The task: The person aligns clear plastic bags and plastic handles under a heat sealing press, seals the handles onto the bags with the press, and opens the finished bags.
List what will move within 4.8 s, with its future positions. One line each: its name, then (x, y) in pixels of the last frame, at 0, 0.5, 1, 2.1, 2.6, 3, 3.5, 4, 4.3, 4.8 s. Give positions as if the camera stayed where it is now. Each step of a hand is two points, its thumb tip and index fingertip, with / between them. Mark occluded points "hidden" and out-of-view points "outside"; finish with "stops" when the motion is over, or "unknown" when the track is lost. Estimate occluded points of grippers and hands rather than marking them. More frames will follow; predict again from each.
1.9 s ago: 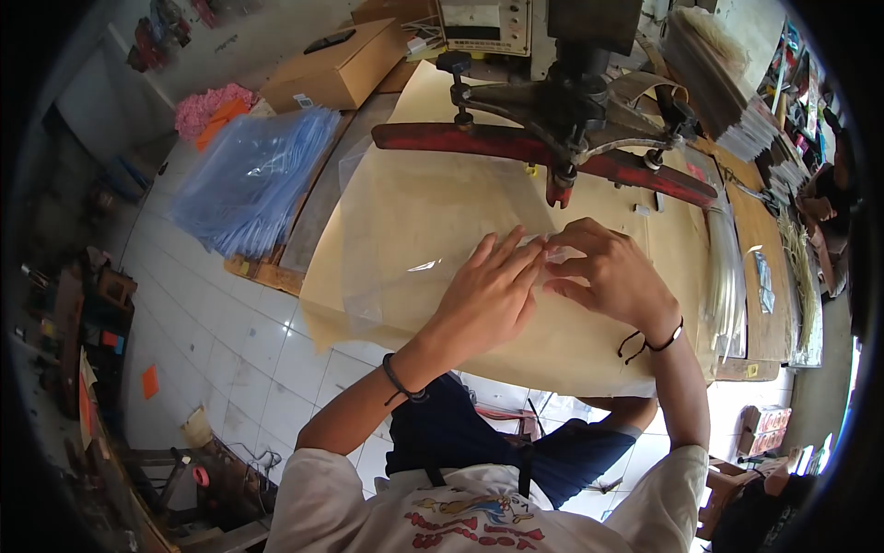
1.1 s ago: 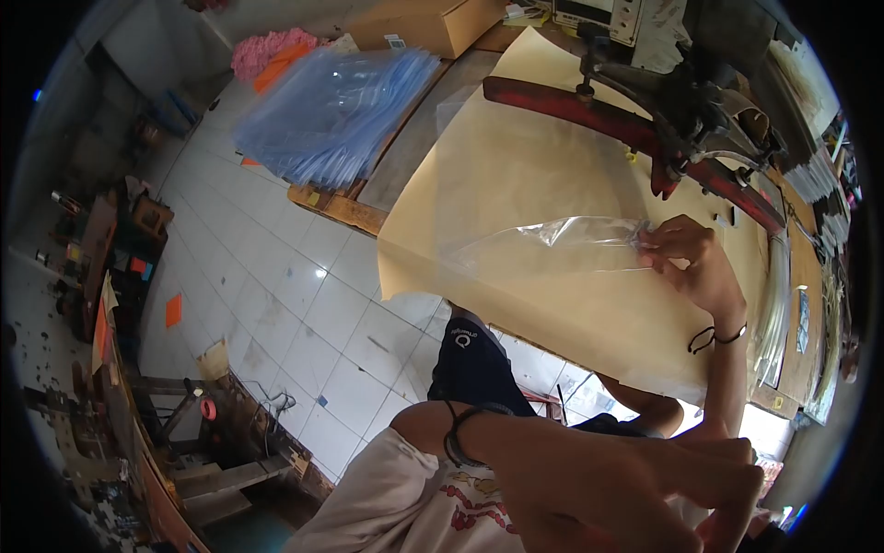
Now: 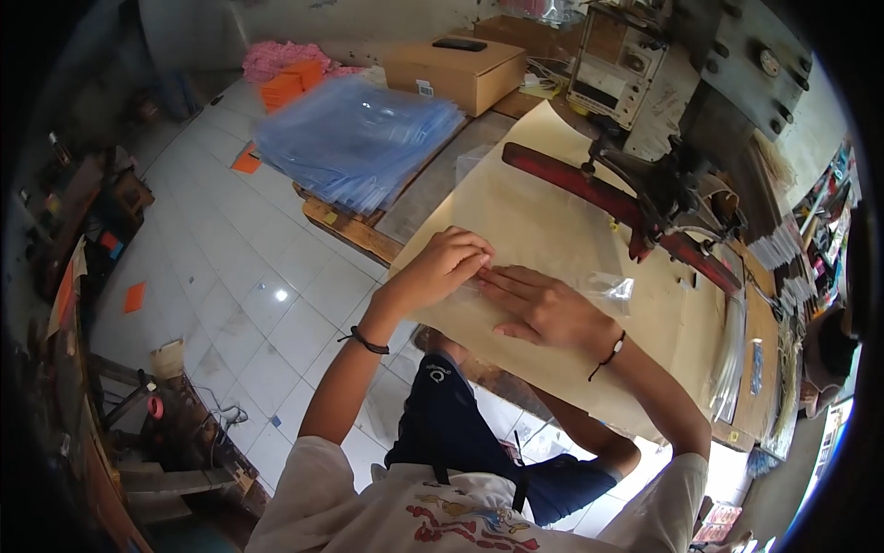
left hand: (481, 260)/(485, 262) (465, 283)/(471, 270) (460, 267)/(464, 259) (458, 325)/(464, 281) (463, 318)/(471, 279) (455, 296)/(469, 270) (465, 285)/(469, 274) (457, 277)/(460, 266) (461, 282)/(461, 268) (451, 285)/(474, 276)

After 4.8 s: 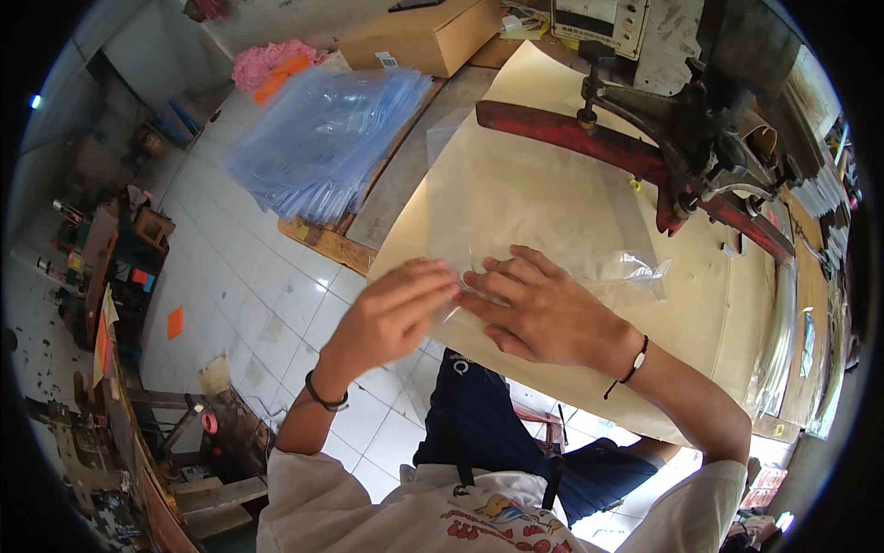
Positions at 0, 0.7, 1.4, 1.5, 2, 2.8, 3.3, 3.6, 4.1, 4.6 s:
clear plastic bag: (536, 214) (538, 230) (544, 228) (538, 221) (528, 232) (553, 284) (535, 342) (540, 324) (536, 281) (578, 219)
left hand: (426, 299)/(452, 285) (450, 328)/(455, 287) (445, 322)/(463, 297) (445, 322)/(462, 298) (447, 326)/(455, 307) (521, 452)/(544, 434) (489, 466)/(495, 462) (468, 449)/(472, 448) (461, 388)/(477, 396) (478, 256)/(478, 291)
right hand: (492, 329)/(464, 298) (487, 348)/(467, 297) (637, 322)/(643, 270) (636, 322)/(642, 275) (623, 336)/(639, 275) (529, 453)/(526, 436) (664, 388)/(633, 371) (677, 396)/(667, 354) (670, 306)/(663, 266) (683, 260)/(661, 247)

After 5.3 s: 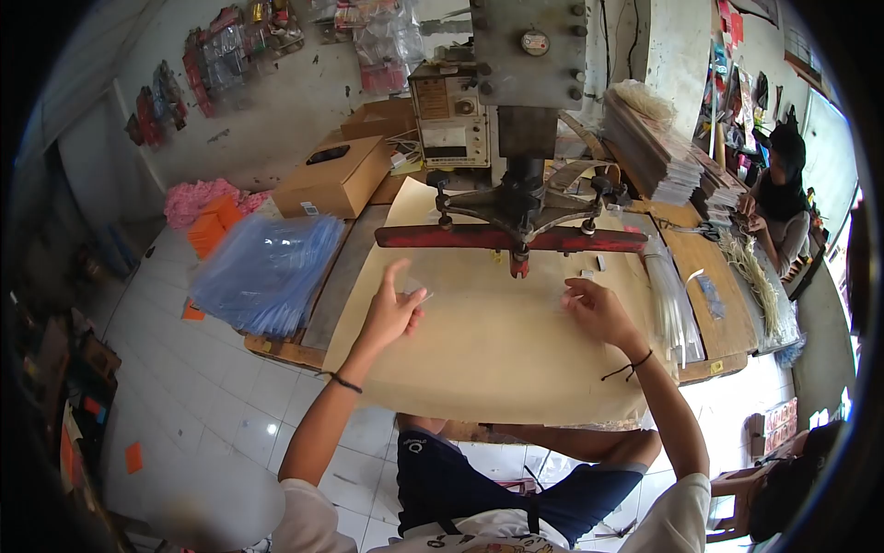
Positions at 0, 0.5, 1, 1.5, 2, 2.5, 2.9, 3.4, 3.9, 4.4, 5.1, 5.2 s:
clear plastic bag: (490, 265) (491, 256) (496, 237) (499, 244) (515, 232) (519, 227) (517, 231) (520, 228) (525, 228) (523, 230) stops
left hand: (426, 291)/(412, 272) (416, 291)/(416, 278) (430, 270)/(431, 255) (431, 270)/(430, 257) (457, 267)/(461, 250) (475, 271)/(476, 246) (483, 277)/(485, 252) (483, 279)/(483, 252) (486, 284)/(485, 257) (496, 287)/(501, 258) (481, 289)/(477, 263) (480, 290)/(475, 263)
right hand: (563, 302)/(567, 282) (564, 284)/(548, 266) (562, 289)/(547, 266) (559, 282)/(551, 264) (578, 275)/(576, 265) (585, 272)/(579, 257) (590, 275)/(577, 255) (570, 286)/(582, 265) stops

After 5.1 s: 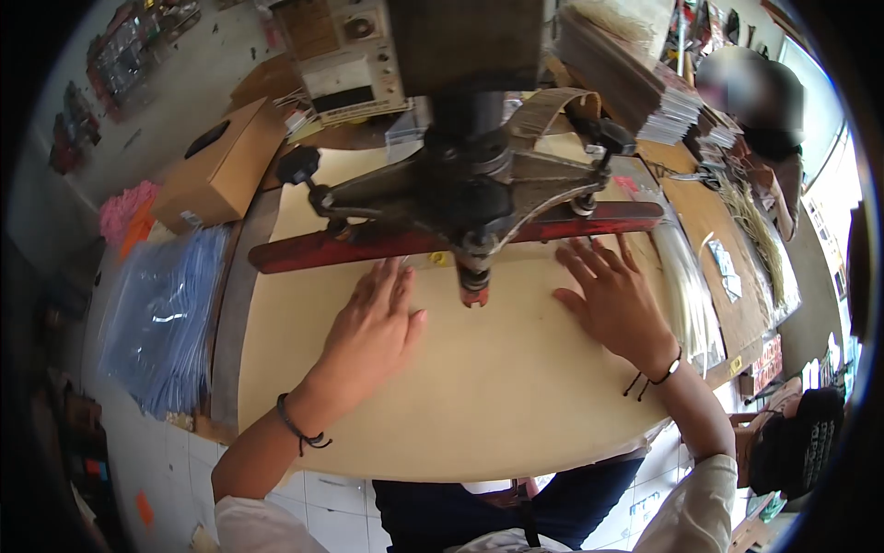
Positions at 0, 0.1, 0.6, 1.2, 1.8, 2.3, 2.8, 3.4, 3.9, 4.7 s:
clear plastic handle strip: hidden hidden hidden hidden hidden hidden (691, 312) (730, 438) (618, 435) (493, 373)
left hand: (418, 314)/(405, 271) (417, 314)/(404, 271) (419, 311)/(404, 270) (418, 310)/(402, 273) (419, 312)/(400, 271) (449, 502)/(473, 445) unknown
right hand: (559, 292)/(566, 252) (560, 291)/(567, 252) (563, 289)/(566, 252) (561, 291)/(567, 251) (564, 295)/(567, 253) (724, 354)/(726, 339) (715, 356)/(715, 356) (776, 411)/(775, 406) (697, 403)/(704, 397) (555, 365)/(560, 354)

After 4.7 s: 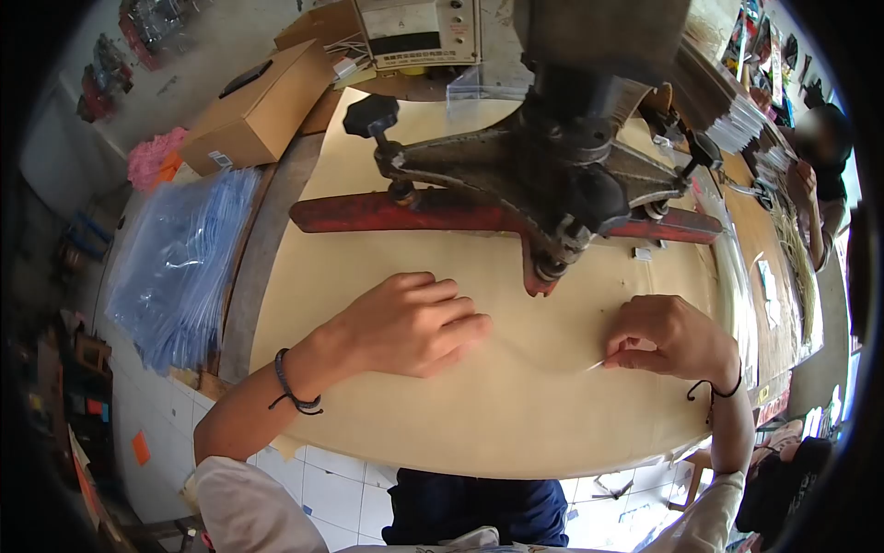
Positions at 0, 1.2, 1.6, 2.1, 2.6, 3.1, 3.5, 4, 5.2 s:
clear plastic handle strip: (546, 366) (557, 311) (552, 304) (548, 303) (551, 299) (550, 300) (550, 296) (552, 288) (552, 288)
left hand: (462, 338)/(466, 327) (469, 286)/(486, 275) (470, 275)/(491, 264) (474, 270)/(493, 259) (474, 268)/(485, 259) (479, 266)/(495, 256) (481, 273)/(491, 237) (464, 277)/(489, 234) (453, 289)/(488, 242)
right hand: (610, 366)/(617, 355) (618, 312)/(610, 301) (615, 302)/(608, 290) (617, 302)/(604, 288) (620, 302)/(605, 288) (619, 300)/(608, 287) (622, 287)/(618, 277) stops

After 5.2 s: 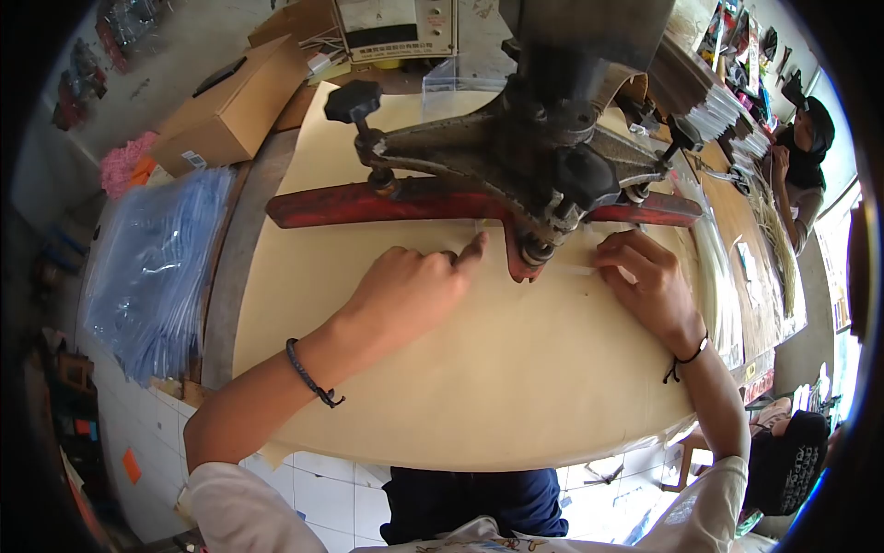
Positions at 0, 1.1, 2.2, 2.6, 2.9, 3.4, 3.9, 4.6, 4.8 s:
left hand: (435, 280)/(469, 231) (505, 410)/(500, 390) (504, 405)/(495, 384) (504, 404)/(493, 383) stops
right hand: (608, 267)/(602, 262) (611, 377)/(612, 374) (599, 383)/(596, 381) (600, 381)/(595, 381) (600, 382)/(596, 380) (600, 377)/(595, 379) (591, 368)/(584, 368) (589, 366)/(581, 363) (590, 359)/(583, 359)

